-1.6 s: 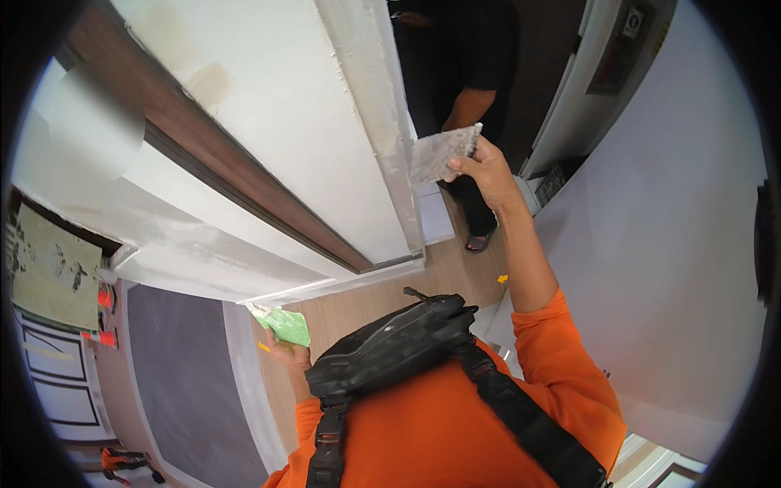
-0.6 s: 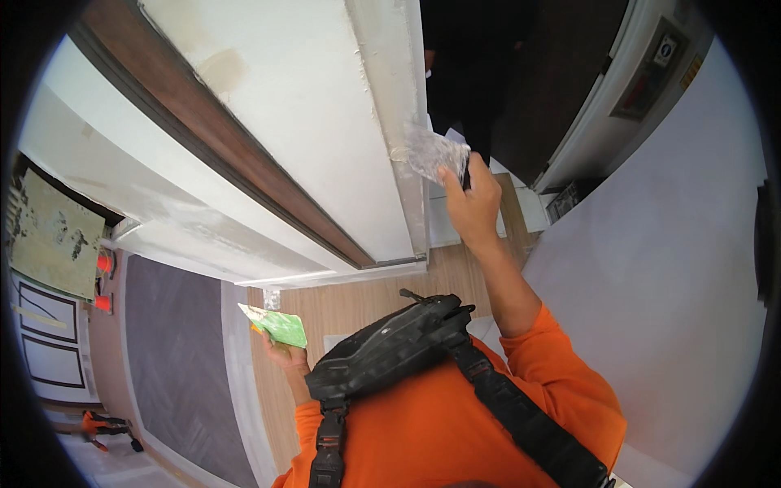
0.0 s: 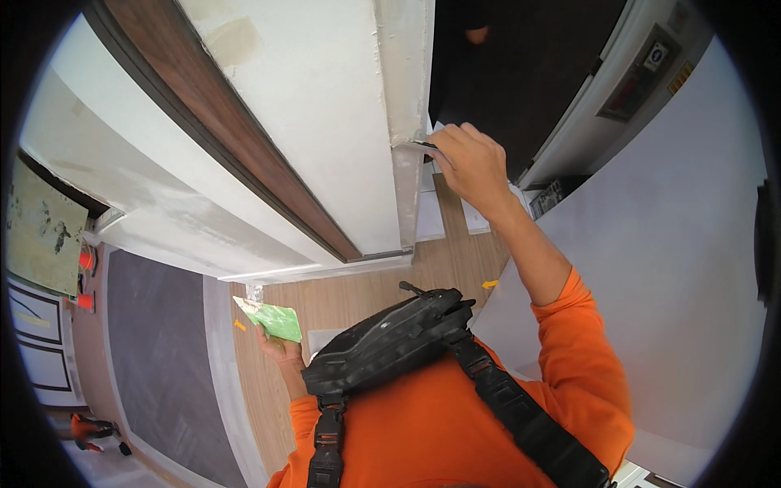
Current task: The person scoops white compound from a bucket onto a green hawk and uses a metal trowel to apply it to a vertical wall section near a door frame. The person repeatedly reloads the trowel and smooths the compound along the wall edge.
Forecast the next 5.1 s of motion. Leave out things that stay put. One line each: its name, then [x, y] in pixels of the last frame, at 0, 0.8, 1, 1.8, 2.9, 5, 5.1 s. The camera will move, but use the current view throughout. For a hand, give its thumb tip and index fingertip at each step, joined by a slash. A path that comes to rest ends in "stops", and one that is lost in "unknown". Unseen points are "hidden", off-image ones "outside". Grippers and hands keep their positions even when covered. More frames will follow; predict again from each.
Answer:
metal trowel blade: [427, 150] [438, 107] [424, 145] [448, 131] outside [433, 168] [436, 162]
green plastic hawk: [272, 320] [267, 320] [269, 316] [268, 319] [265, 316] [264, 306] [263, 305]
left hand: [256, 324]/[259, 308] [251, 326]/[254, 311] [252, 320]/[255, 304] [251, 323]/[254, 307] [248, 321]/[252, 305] [246, 309]/[252, 293] [246, 309]/[252, 293]
right hand: [436, 153]/[436, 143] [462, 114]/[463, 108] [443, 147]/[443, 141] [460, 139]/[464, 130] [489, 5]/outside [446, 178]/[423, 154] [451, 171]/[428, 148]

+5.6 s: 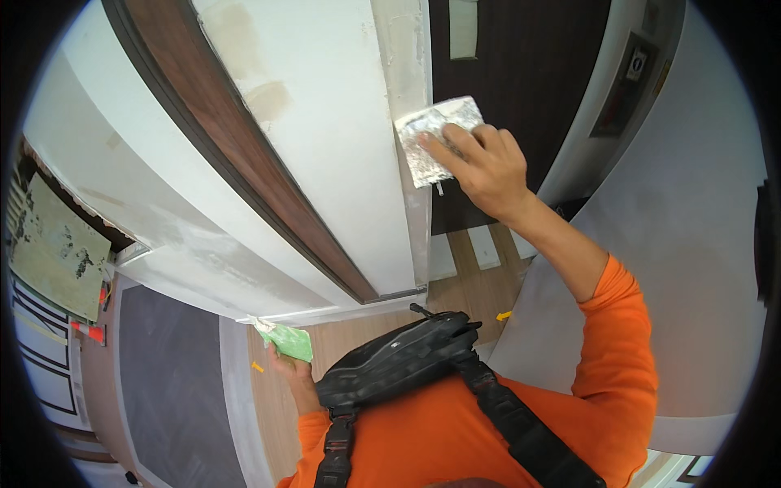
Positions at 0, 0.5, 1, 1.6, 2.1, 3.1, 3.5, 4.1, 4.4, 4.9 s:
metal trowel blade: [439, 140] [433, 111] [445, 120] [474, 55] [486, 33] [452, 60] [431, 10] outside outside [477, 81]
green plastic hawk: [286, 339] [287, 342] [287, 339] [288, 342] [286, 346] [290, 336] [289, 337] [283, 337] [277, 346] [257, 351]
left hand: [268, 342]/[270, 327] [269, 344]/[273, 328] [270, 340]/[272, 325] [270, 345]/[274, 330] [269, 347]/[271, 332] [273, 337]/[276, 321] [271, 339]/[275, 324] [265, 338]/[269, 322] [258, 347]/[261, 329] [247, 351]/[252, 339]
right hand: [457, 136]/[426, 118] [447, 125]/[414, 105] [464, 119]/[432, 98] [471, 78]/[463, 61] [490, 44]/[489, 34] [481, 56]/[446, 33] [463, 19]/outside outside [452, 3]/outside [479, 89]/[470, 78]

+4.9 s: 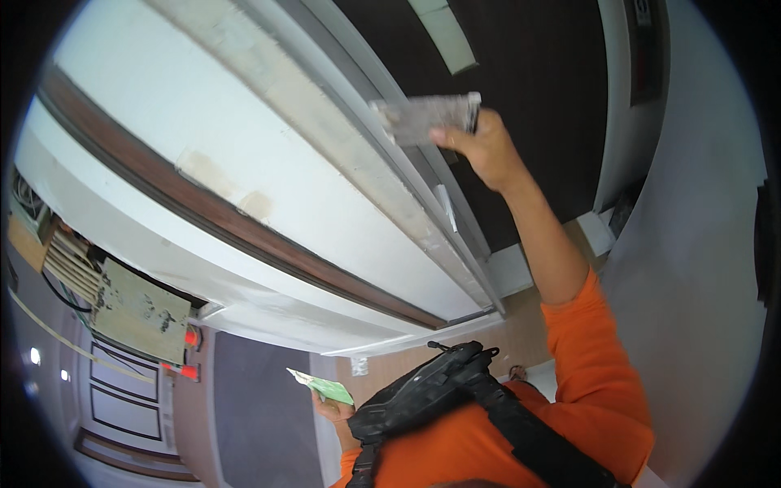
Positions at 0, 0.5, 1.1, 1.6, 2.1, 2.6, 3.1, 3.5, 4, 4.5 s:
metal trowel blade: [428, 120] [381, 141] [486, 242] [439, 231] [471, 266] [447, 291] [432, 246] [444, 272] [421, 261] [438, 266]
green plastic hawk: [322, 387] [306, 388] [300, 390] [313, 371] [361, 365] [327, 381] [327, 373] [320, 376] [319, 378] [331, 379]
left hand: [312, 388]/[318, 377] [296, 388]/[303, 388] [295, 387]/[299, 383] [309, 368]/[314, 366] [346, 356]/[357, 352] [315, 371]/[326, 370] [313, 363]/[323, 362] [310, 366]/[318, 369] [310, 368]/[317, 370] [319, 370]/[331, 374]
right hand: [431, 129]/[423, 118] [397, 157]/[384, 135] [486, 248]/[480, 243] [455, 235]/[444, 221] [468, 279]/[470, 263] [440, 289]/[441, 272] [445, 258]/[431, 241] [445, 286]/[446, 271] [439, 275]/[429, 255] [446, 279]/[433, 264]

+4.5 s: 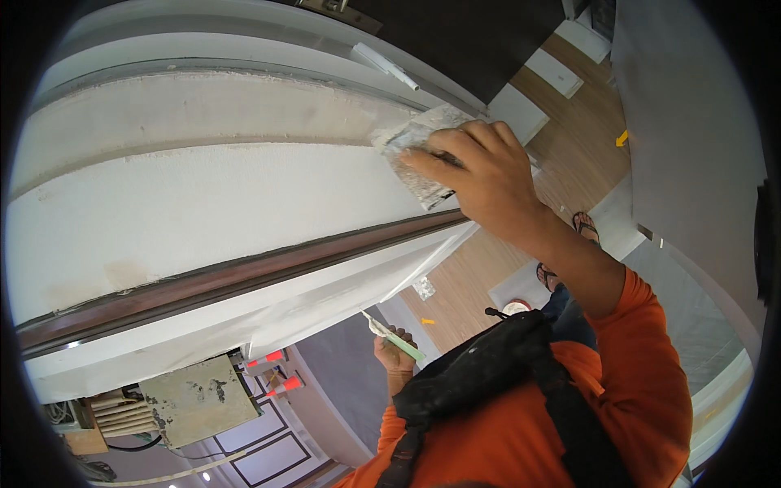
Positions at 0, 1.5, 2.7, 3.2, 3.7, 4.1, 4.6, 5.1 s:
metal trowel blade: [425, 152] [444, 179] [404, 158] [465, 157] [414, 153] [453, 161] [449, 160] [468, 182]
right hand: [449, 165]/[415, 155] [463, 192]/[439, 166] [437, 157]/[398, 154] [482, 162]/[449, 150] [446, 157]/[402, 153] [468, 177]/[444, 152] [478, 175]/[449, 155] [481, 196]/[466, 170]

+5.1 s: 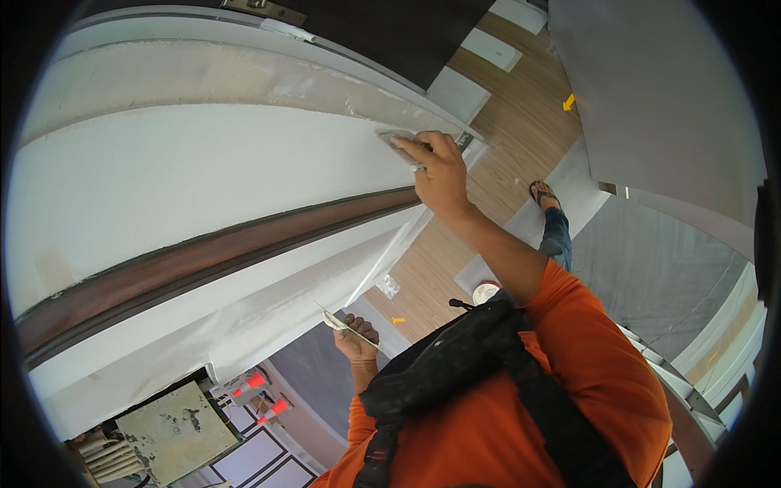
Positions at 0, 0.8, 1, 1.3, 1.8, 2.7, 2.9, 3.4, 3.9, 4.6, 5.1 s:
metal trowel blade: [403, 148] [408, 124] [387, 118] [329, 108] [203, 83] hidden [56, 212] [462, 148] [502, 138] [488, 176] [486, 164]
green plastic hawk: [351, 331] [371, 329] [379, 325] [384, 314] [379, 301] [381, 301] [382, 306] [408, 284] [466, 213] [466, 180] [467, 169]
left hand: [335, 325]/[346, 321] [349, 323]/[361, 317] [354, 319]/[368, 314] [356, 310]/[371, 304] [359, 303]/[366, 290] [359, 310]/[360, 290] [360, 314]/[361, 295] [386, 287]/[391, 269] [454, 220]/[456, 210] [466, 189]/[460, 179] [466, 182]/[460, 172]
right hand: [419, 161]/[398, 133] [414, 122]/[419, 120] [387, 112]/[395, 112] [324, 101]/[345, 100] [180, 77]/[207, 76] unknown

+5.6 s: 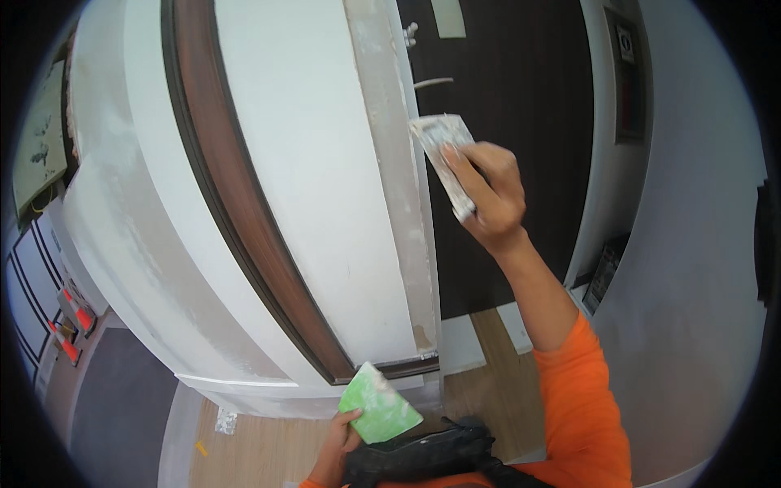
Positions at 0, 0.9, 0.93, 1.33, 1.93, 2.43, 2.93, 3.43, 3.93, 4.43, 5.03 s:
metal trowel blade: [445, 159] [418, 83] [409, 74] [399, 51] [408, 21] outside [510, 19] [484, 36] outside outside outside
green plastic hawk: [378, 406] [322, 420] [323, 419] [332, 417] [331, 416] [337, 416] [331, 417] [331, 418] [326, 415] [331, 414] [323, 412]
left hand: [360, 410]/[367, 394] [305, 426]/[311, 404] [306, 425]/[312, 403] [314, 423]/[321, 402] [313, 423]/[320, 401] [317, 422]/[326, 399] [313, 424]/[321, 403] [313, 425]/[322, 401] [308, 421]/[318, 398] [312, 422]/[318, 400] [305, 421]/[309, 397]
right hand: [453, 175]/[450, 149] [444, 109]/[417, 78] [436, 102]/[407, 72] [428, 79]/[399, 55] [418, 39]/[384, 14] outside [506, 2]/[499, 7] [487, 21]/[483, 25] outside outside outside

